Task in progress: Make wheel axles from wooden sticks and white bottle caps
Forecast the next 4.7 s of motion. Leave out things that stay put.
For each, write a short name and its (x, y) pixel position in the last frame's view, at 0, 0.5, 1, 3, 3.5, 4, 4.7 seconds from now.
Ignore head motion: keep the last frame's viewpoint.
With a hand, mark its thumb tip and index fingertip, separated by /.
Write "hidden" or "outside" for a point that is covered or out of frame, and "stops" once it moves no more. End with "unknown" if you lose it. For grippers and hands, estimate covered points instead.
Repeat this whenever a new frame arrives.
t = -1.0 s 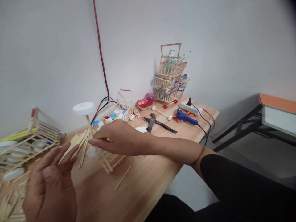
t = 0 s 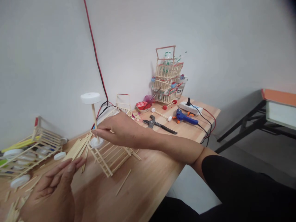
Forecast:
wooden stick with white cap wheel: (91, 101) (91, 106) (89, 103) (90, 96) (89, 96) (84, 102) (82, 110)
white bottle cap: (96, 142) (99, 144) (100, 140) (103, 136) (103, 137) (99, 142) (96, 148)
right hand: (91, 133)/(108, 138) (94, 134)/(110, 138) (94, 130)/(111, 135) (96, 125)/(112, 131) (96, 127)/(111, 133) (92, 132)/(105, 139) (91, 139)/(105, 145)

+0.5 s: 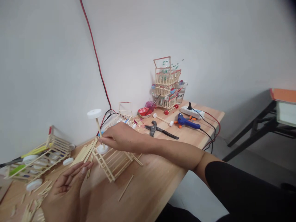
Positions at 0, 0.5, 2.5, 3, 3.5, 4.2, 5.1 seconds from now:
wooden stick with white cap wheel: (95, 115) (94, 112) (95, 107) (94, 107) (90, 112) (88, 120) (87, 120)
white bottle cap: (103, 149) (103, 145) (106, 142) (106, 143) (103, 147) (100, 153) (98, 153)
left hand: (87, 166)/(82, 164) (79, 165)/(74, 162) unknown
right hand: (98, 140)/(113, 144) (98, 136)/(113, 141) (100, 132)/(114, 137) (100, 133)/(113, 139) (97, 138)/(108, 145) (95, 145)/(108, 150) (93, 144)/(105, 144)

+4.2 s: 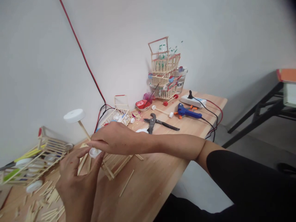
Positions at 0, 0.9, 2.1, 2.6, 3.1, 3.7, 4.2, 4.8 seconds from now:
wooden stick with white cap wheel: (76, 118) (74, 118) (73, 129) (68, 125) (62, 121) (65, 122) (67, 122) (68, 121)
right hand: (88, 144)/(103, 149) (85, 144)/(97, 143) (85, 146)/(99, 147) unknown

